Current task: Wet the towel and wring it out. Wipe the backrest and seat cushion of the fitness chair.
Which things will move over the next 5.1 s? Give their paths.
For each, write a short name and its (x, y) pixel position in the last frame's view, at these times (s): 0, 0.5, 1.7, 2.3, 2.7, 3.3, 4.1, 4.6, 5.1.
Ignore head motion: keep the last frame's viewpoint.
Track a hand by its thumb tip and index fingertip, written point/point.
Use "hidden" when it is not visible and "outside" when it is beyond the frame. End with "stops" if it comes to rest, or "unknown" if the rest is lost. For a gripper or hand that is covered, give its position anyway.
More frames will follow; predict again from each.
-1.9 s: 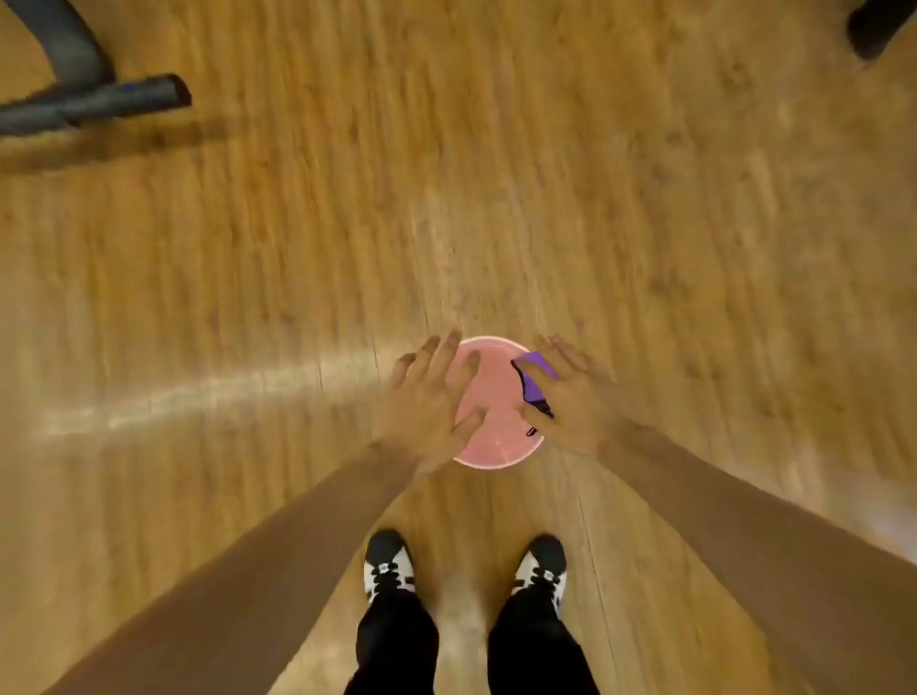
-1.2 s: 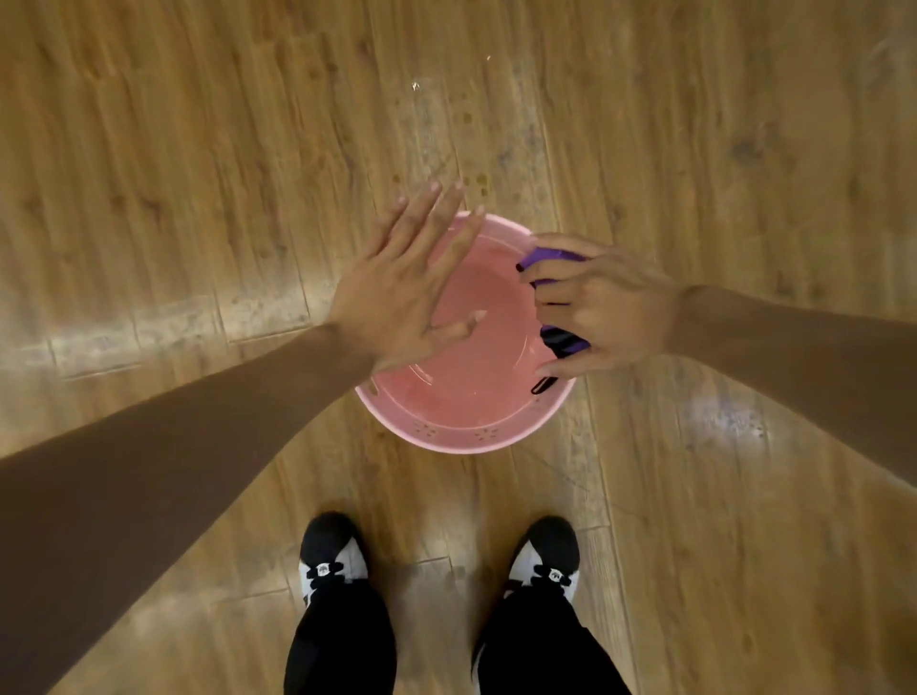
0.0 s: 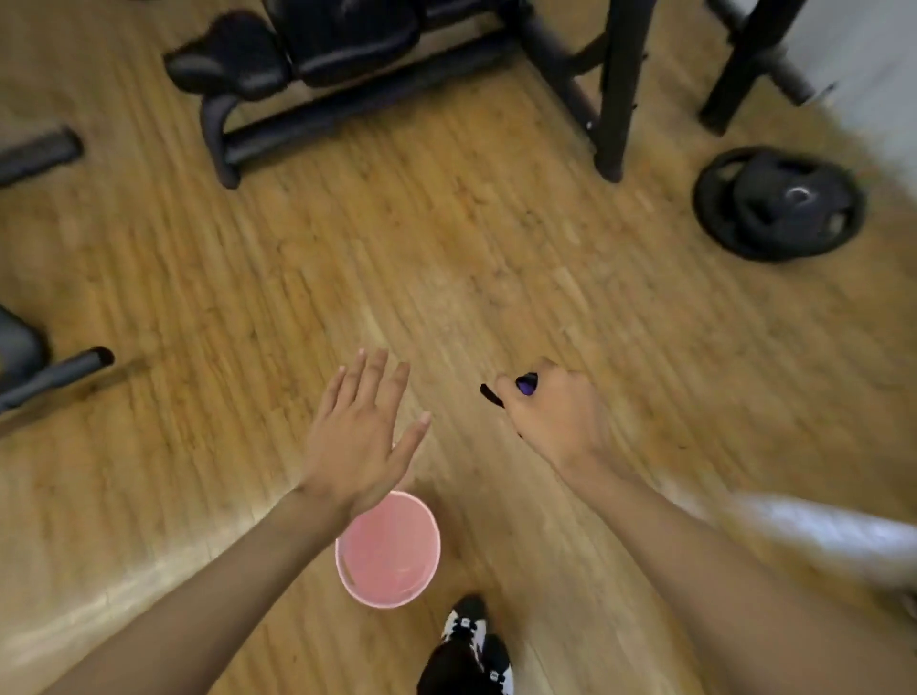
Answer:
purple and black towel: (526, 385) outside outside outside outside outside outside stops
left hand: (425, 406)/(400, 357) outside outside outside outside stops
right hand: (510, 377)/(530, 400) outside outside outside outside outside outside stops

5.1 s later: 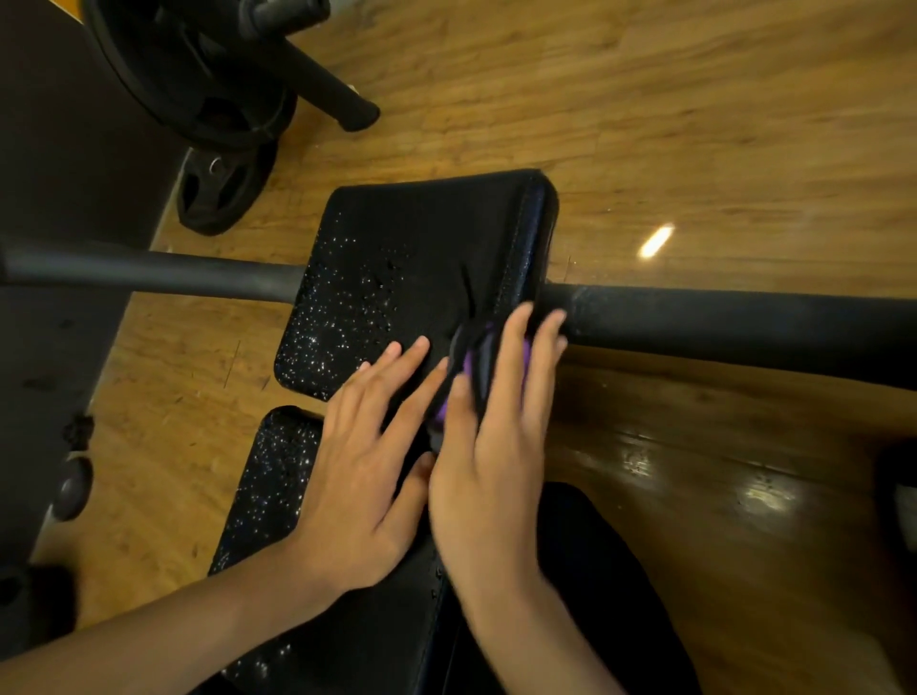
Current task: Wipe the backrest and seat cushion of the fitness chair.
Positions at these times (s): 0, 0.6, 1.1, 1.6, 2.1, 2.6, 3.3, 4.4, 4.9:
purple and black towel: (480, 364) (485, 391) (514, 295) (519, 166) (510, 243) (499, 286) (480, 399) (520, 146) (523, 214)
right hand: (459, 376)/(528, 299) (472, 386)/(555, 323) (506, 283)/(570, 234) (508, 164)/(552, 100) (475, 271)/(541, 172) (483, 300)/(563, 234) (466, 384)/(562, 323) (516, 156)/(519, 137) (491, 220)/(576, 150)

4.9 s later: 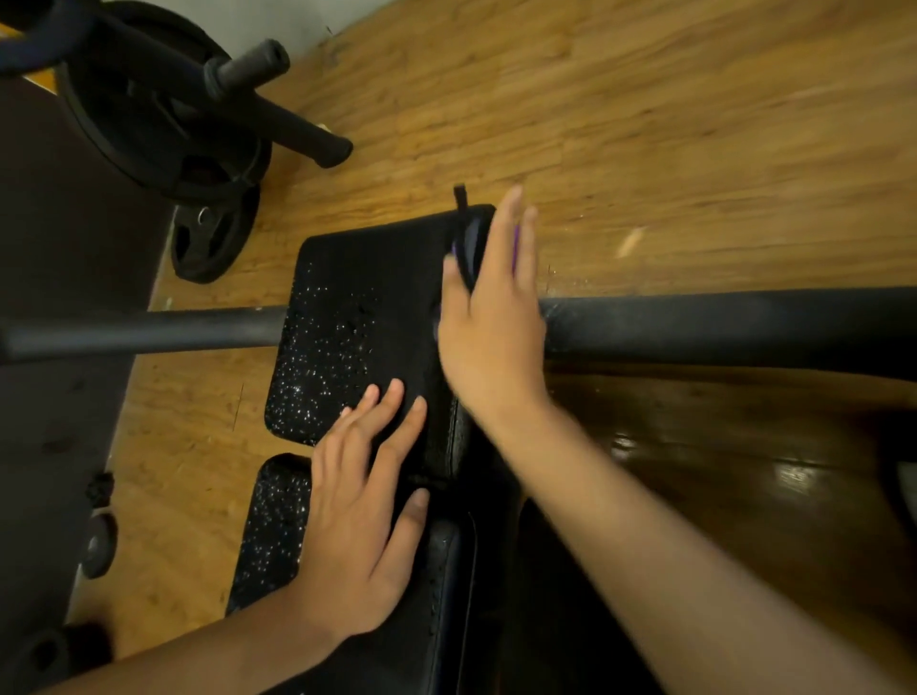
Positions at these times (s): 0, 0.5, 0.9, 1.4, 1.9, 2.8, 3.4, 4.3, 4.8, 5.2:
purple and black towel: (477, 251) (457, 378) (473, 209) (476, 202) (482, 311) (474, 232) (490, 263) (474, 336) (427, 249) (430, 256)
right hand: (447, 261)/(520, 184) (435, 376)/(517, 301) (457, 220)/(498, 159) (446, 195)/(466, 138) (445, 307)/(504, 232) (459, 216)/(492, 160) (470, 253)/(514, 190) (452, 321)/(517, 249) (414, 259)/(403, 217) (415, 289)/(422, 238)

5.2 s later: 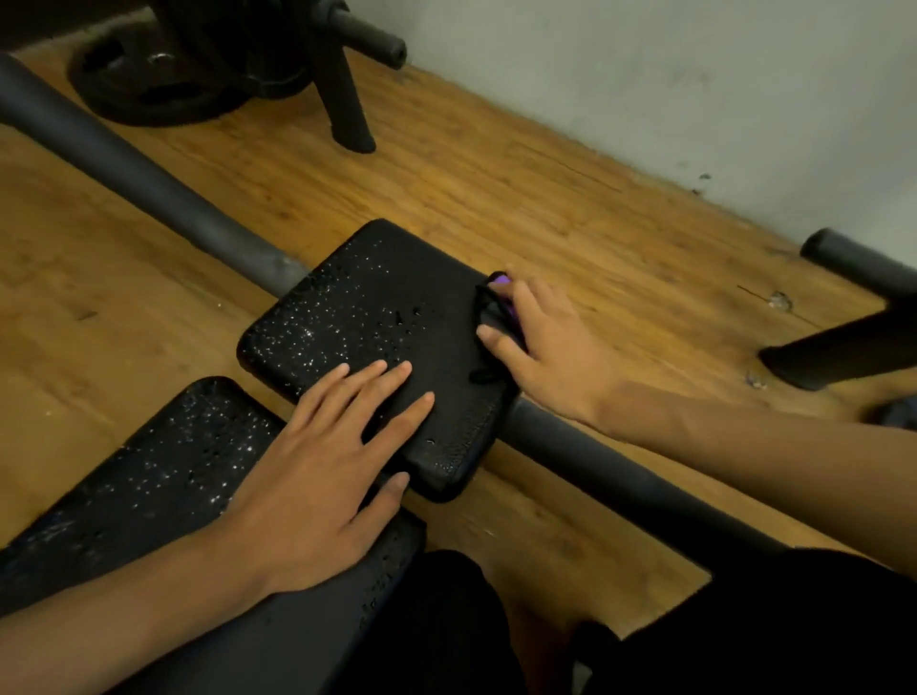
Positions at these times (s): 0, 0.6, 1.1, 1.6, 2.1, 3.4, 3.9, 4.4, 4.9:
purple and black towel: (497, 314) (500, 309) (453, 280) (413, 255) (421, 264) (373, 232) (497, 292) (449, 283) (372, 255)
left hand: (402, 468)/(422, 393) (404, 471)/(413, 384) (408, 467)/(418, 380) (405, 469)/(420, 377) (399, 466)/(418, 376) (401, 454)/(416, 376) (400, 459)/(417, 379) (395, 449)/(418, 377) (391, 451)/(416, 380)
right hand: (480, 329)/(491, 296) (490, 328)/(491, 270) (447, 287)/(436, 261) (371, 225)/(378, 228) (388, 244)/(379, 195) (366, 216)/(363, 187) (492, 311)/(463, 260) (430, 259)/(407, 219) (350, 212)/(348, 231)

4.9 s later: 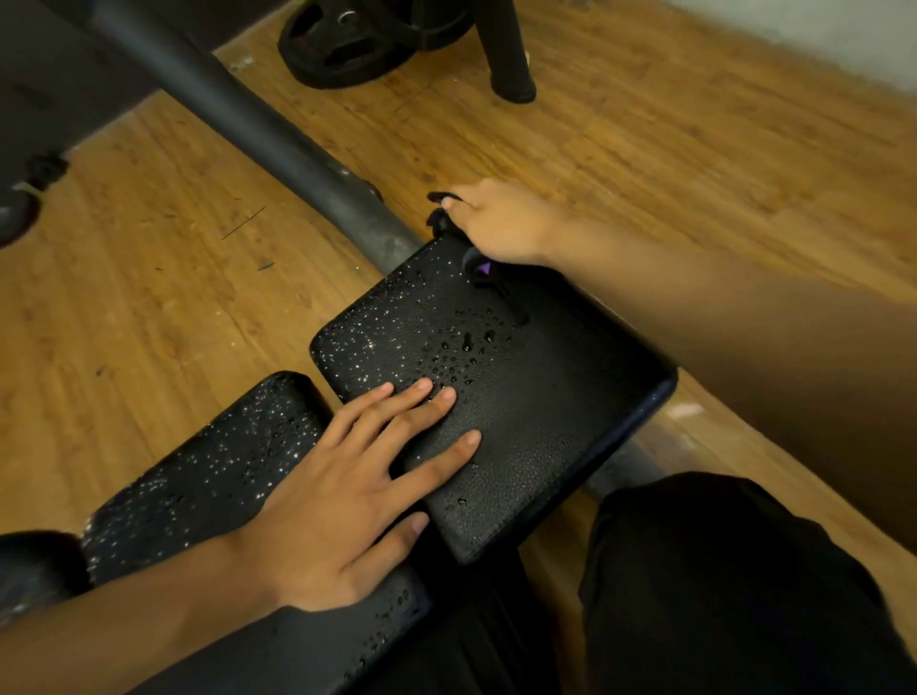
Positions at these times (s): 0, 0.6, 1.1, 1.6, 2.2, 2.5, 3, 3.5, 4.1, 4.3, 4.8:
purple and black towel: (473, 249) (549, 295) (605, 337) (502, 270) (502, 248) (580, 324) (457, 237) (588, 341) (602, 336) (565, 322) (582, 326)
right hand: (450, 200)/(451, 220) (501, 255)/(505, 195) (599, 330)/(577, 263) (480, 232)/(470, 185) (469, 198)/(461, 190) (552, 363)/(549, 255) (439, 214)/(440, 184) (569, 311)/(551, 252) (612, 350)/(574, 288) (538, 282)/(521, 232) (582, 315)/(553, 263)

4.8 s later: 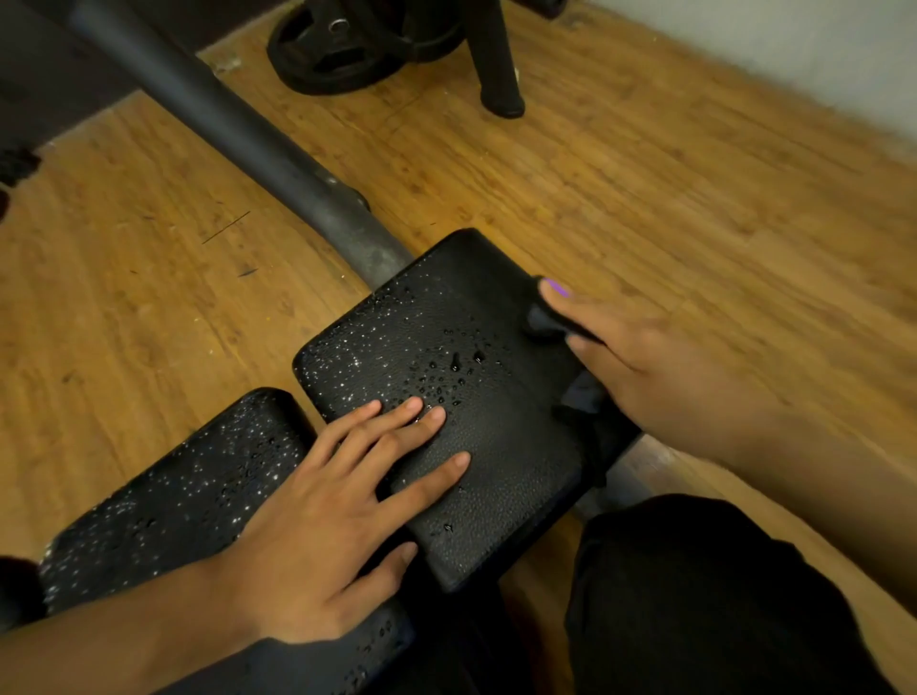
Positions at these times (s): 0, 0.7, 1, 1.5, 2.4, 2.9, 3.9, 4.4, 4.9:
purple and black towel: (570, 347) (509, 303) (569, 359) (562, 354) (490, 314) (436, 260) (495, 332) (437, 266) (519, 366)
left hand: (412, 533)/(461, 445) (414, 534)/(460, 444) (414, 536)/(461, 441) (370, 560)/(374, 464) (344, 577)/(346, 477) (348, 578)/(348, 482) (345, 578)/(345, 478) (348, 577)/(342, 472) (351, 577)/(327, 461)
right hand: (570, 336)/(542, 284) (504, 312)/(494, 257) (560, 401)/(540, 315) (556, 409)/(523, 322) (481, 355)/(470, 293) (418, 286)/(410, 230) (492, 384)/(470, 314) (430, 276)/(417, 223) (524, 422)/(489, 341)

